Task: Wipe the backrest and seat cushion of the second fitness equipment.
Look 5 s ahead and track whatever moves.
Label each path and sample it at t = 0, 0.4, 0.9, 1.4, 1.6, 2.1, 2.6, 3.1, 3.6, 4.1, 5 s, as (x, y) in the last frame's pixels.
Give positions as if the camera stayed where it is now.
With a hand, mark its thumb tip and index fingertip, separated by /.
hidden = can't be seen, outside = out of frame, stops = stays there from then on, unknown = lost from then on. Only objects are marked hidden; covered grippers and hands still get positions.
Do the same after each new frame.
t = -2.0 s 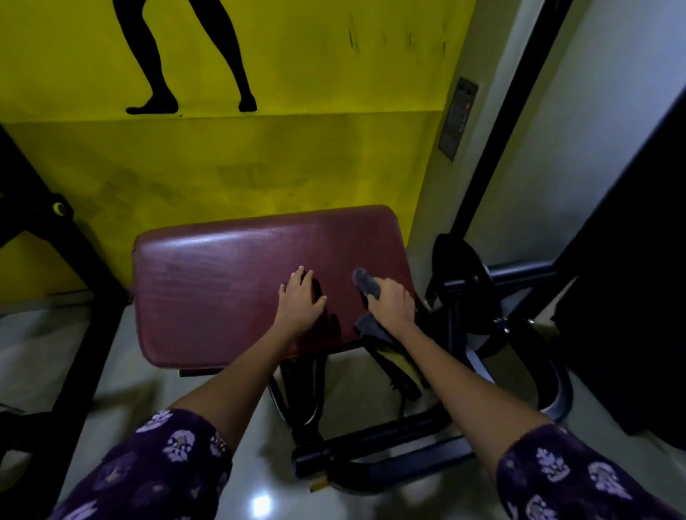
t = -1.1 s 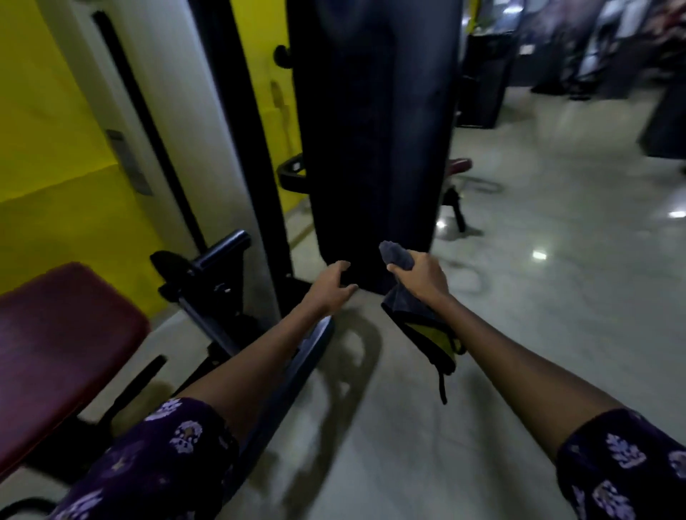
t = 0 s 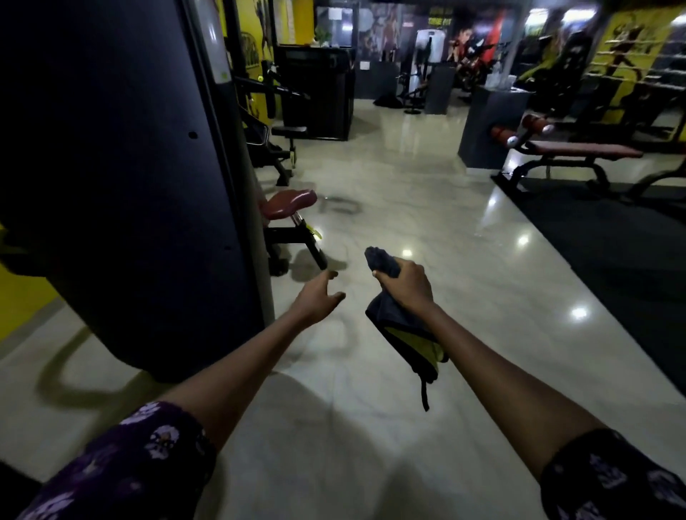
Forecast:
grey and yellow cleaning cloth: (402, 319) (398, 240) (371, 184) (340, 161) (322, 155) (286, 138) (245, 113) (212, 76) (193, 70) (186, 66) (196, 78)
left hand: (343, 290)/(334, 271) (349, 225)/(342, 217) (336, 176)/(330, 171) (310, 152)/(300, 149) (293, 146)/(283, 143) (263, 127)/(253, 125) (215, 94)/(205, 89) (176, 55)/(158, 48) (169, 59)/(157, 50) stops
right hand: (375, 268)/(382, 265) (374, 206)/(377, 206) (352, 164)/(354, 162) (320, 146)/(318, 142) (303, 140)/(300, 135) (269, 125)/(266, 123) (229, 99)/(229, 100) (201, 59)/(199, 55) (185, 57)/(182, 53) (174, 43)/(172, 45) (190, 67)/(191, 62)

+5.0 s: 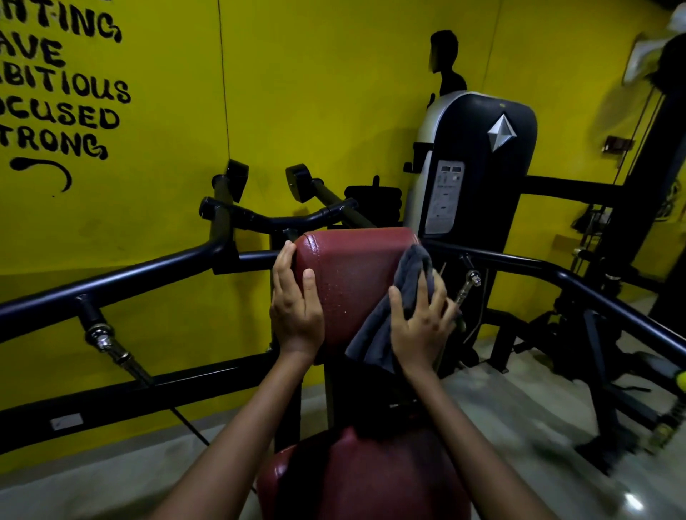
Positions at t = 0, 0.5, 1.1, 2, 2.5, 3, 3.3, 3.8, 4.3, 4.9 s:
grey and yellow cleaning cloth: (399, 316) (397, 293) (407, 291) (394, 282) (365, 285) (358, 284) (355, 283) (358, 253) (349, 296) (346, 287)
left hand: (304, 269)/(289, 244) (304, 270)/(289, 243) (304, 271)/(290, 242) (304, 386)/(297, 362) (306, 476)/(302, 442) (306, 481)/(301, 445) (315, 438)/(311, 438) (316, 449)/(314, 434) stops
right hand: (396, 284)/(418, 267) (365, 264)/(373, 237) (374, 262)/(379, 236) (354, 254)/(357, 225) (316, 287)/(306, 253) (312, 295)/(294, 268) (307, 302)/(291, 277) (309, 273)/(293, 247) (303, 319)/(286, 300) (292, 320)/(287, 302)

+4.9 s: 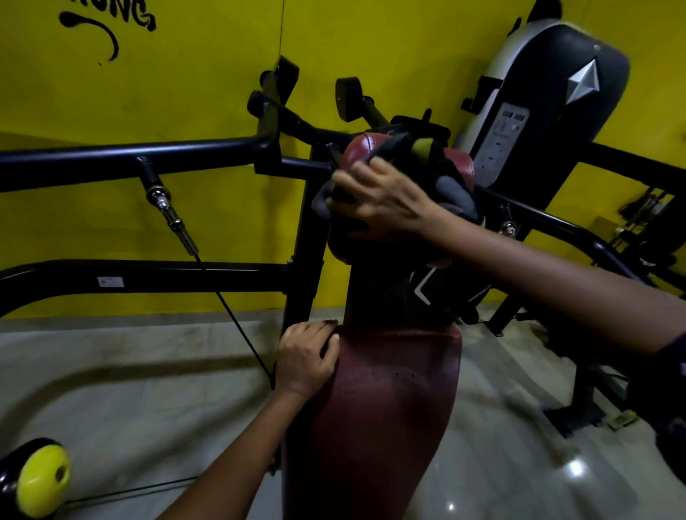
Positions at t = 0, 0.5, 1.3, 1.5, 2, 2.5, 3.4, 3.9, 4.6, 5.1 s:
grey and yellow cleaning cloth: (394, 195) (398, 188) (444, 194) (442, 208) (419, 241) (439, 251) (394, 376) (375, 373) (426, 379) (387, 387)
left hand: (335, 333)/(334, 325) (334, 334)/(334, 326) (335, 335)/(334, 324) (335, 336)/(333, 324) (333, 335)/(331, 328) (334, 333)/(333, 325) (315, 347)/(312, 325) (311, 350)/(304, 327) (321, 333)/(322, 321) (322, 331)/(326, 322)
right hand: (337, 216)/(334, 200) (355, 196)/(345, 167) (446, 145)/(456, 146) (456, 161)/(472, 160) (425, 211)/(442, 211) (442, 235)/(452, 214) (370, 344)/(376, 324) (351, 347)/(351, 322) (413, 339)/(421, 320) (360, 350)/(375, 327)

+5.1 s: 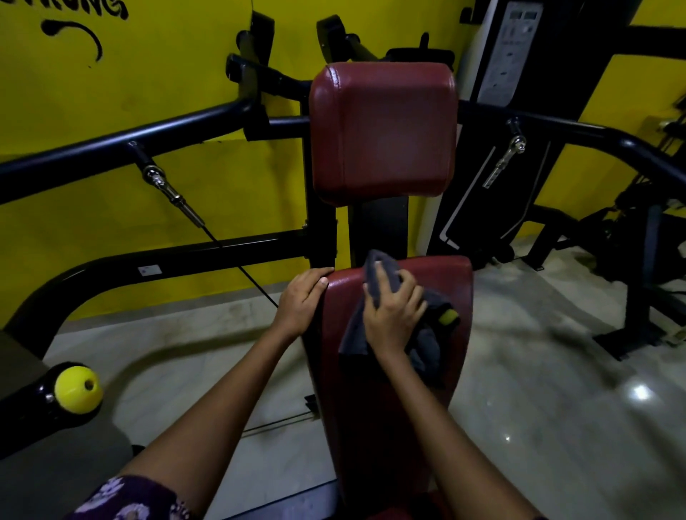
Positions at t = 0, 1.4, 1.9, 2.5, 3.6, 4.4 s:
grey and yellow cleaning cloth: (397, 319) (443, 351) (364, 361) (358, 378) (377, 403) (435, 328)
left hand: (325, 276)/(332, 269) (345, 280)/(334, 272) (339, 280)/(335, 271) (347, 289)/(353, 267) (373, 324)/(386, 295) (384, 339)/(386, 299)
right hand: (365, 289)/(379, 266) (462, 311)/(475, 318) (328, 351)/(347, 326) (356, 355)/(381, 355) (415, 369)/(423, 378) (435, 294)/(448, 288)

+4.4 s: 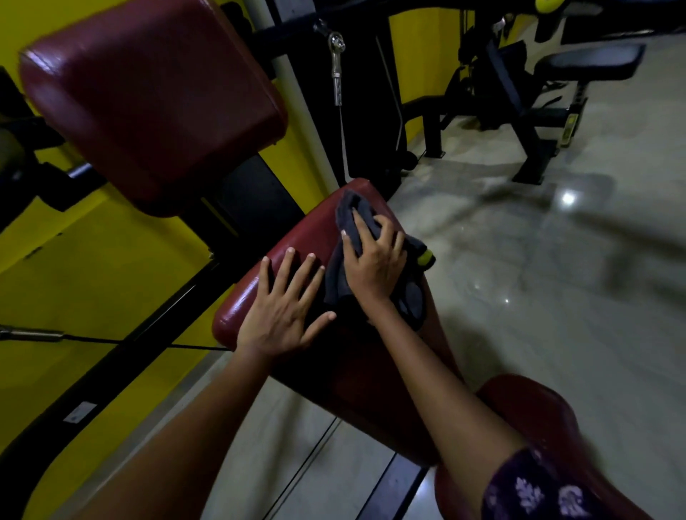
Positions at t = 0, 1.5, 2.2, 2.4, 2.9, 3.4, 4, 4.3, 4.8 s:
grey and yellow cleaning cloth: (375, 263) (395, 421) (402, 408) (409, 398) (430, 407) (385, 453) (439, 380) (463, 325) (427, 278)
left hand: (334, 308)/(313, 270) (332, 311)/(317, 264) (365, 349)/(363, 302) (366, 348)/(366, 302) (368, 350)/(368, 304) (367, 352)/(369, 304) (361, 348)/(360, 303) (364, 285)/(348, 253) (365, 215)/(335, 192)
right hand: (352, 232)/(362, 218) (427, 383)/(429, 392) (428, 367)/(434, 377) (424, 353)/(440, 354) (451, 370)/(457, 384) (422, 423)/(436, 428) (433, 315)/(436, 314) (446, 270)/(443, 270) (411, 241)/(405, 234)

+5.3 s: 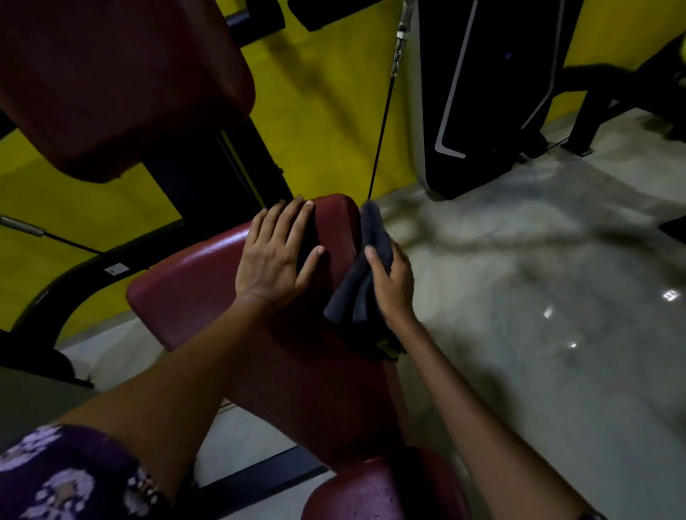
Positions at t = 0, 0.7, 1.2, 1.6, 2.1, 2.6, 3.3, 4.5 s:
grey and yellow cleaning cloth: (367, 284) (383, 361) (392, 394) (386, 351) (370, 280) (338, 234) (231, 268) (191, 305)
left hand: (320, 241)/(304, 201) (337, 267)/(323, 210) (335, 264)/(324, 212) (334, 261)/(325, 210) (324, 254)/(312, 209) (271, 247)/(243, 219) (227, 346)/(169, 352) (284, 402)/(236, 398)
right hand: (369, 248)/(376, 237) (389, 322)/(395, 314) (406, 362)/(400, 358) (397, 319)/(393, 310) (369, 226)/(373, 212) (310, 219)/(293, 195) (204, 305)/(165, 271) (184, 371)/(162, 334)

